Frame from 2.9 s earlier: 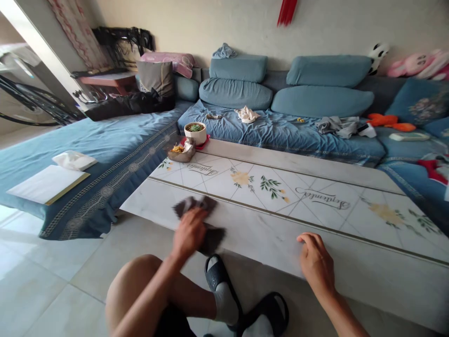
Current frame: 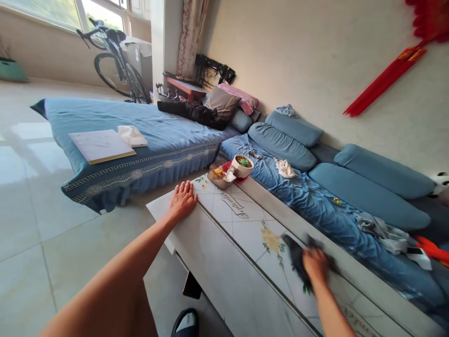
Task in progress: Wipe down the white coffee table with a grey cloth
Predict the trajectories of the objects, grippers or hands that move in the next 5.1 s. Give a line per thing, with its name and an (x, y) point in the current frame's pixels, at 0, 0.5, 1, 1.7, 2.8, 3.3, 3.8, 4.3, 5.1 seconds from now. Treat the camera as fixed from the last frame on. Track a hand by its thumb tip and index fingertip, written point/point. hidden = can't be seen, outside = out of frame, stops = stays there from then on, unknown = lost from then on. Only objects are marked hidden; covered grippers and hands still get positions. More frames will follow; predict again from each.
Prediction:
grey cloth: (273, 274) (278, 265) (306, 296) outside (316, 280) outside (260, 288) hidden hidden

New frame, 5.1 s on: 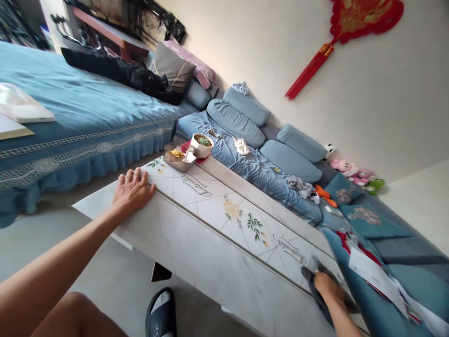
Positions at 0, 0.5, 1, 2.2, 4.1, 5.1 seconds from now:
grey cloth: hidden (212, 233) hidden (258, 266) hidden (301, 284)
left hand: (154, 183)/(146, 171) (154, 183)/(145, 171) (154, 183)/(144, 171) (154, 183)/(145, 171) (153, 184)/(146, 172) (162, 197)/(158, 182)

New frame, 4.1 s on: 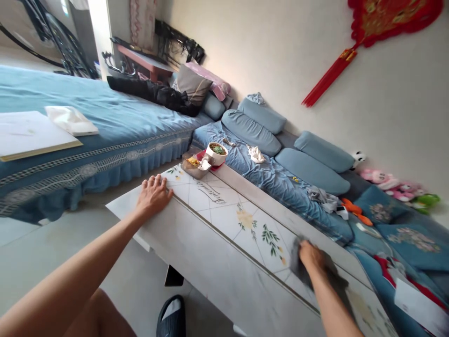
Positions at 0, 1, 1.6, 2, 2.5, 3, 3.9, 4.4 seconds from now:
grey cloth: hidden (329, 317) outside (235, 257) outside (269, 275) (250, 267) (328, 276)
left hand: (172, 190)/(166, 178) (179, 202)/(175, 188) (197, 284)/(206, 253) (268, 333)/(298, 321) unknown

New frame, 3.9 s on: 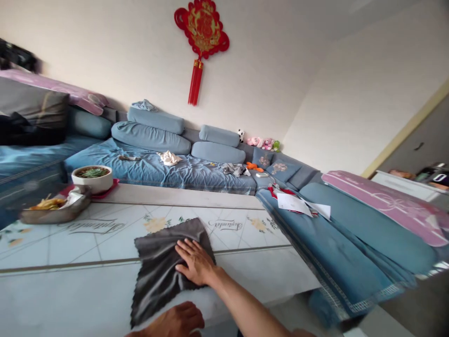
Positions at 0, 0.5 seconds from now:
grey cloth: (170, 265) (234, 222)
right hand: (178, 262)/(178, 241) (221, 224)/(224, 220)

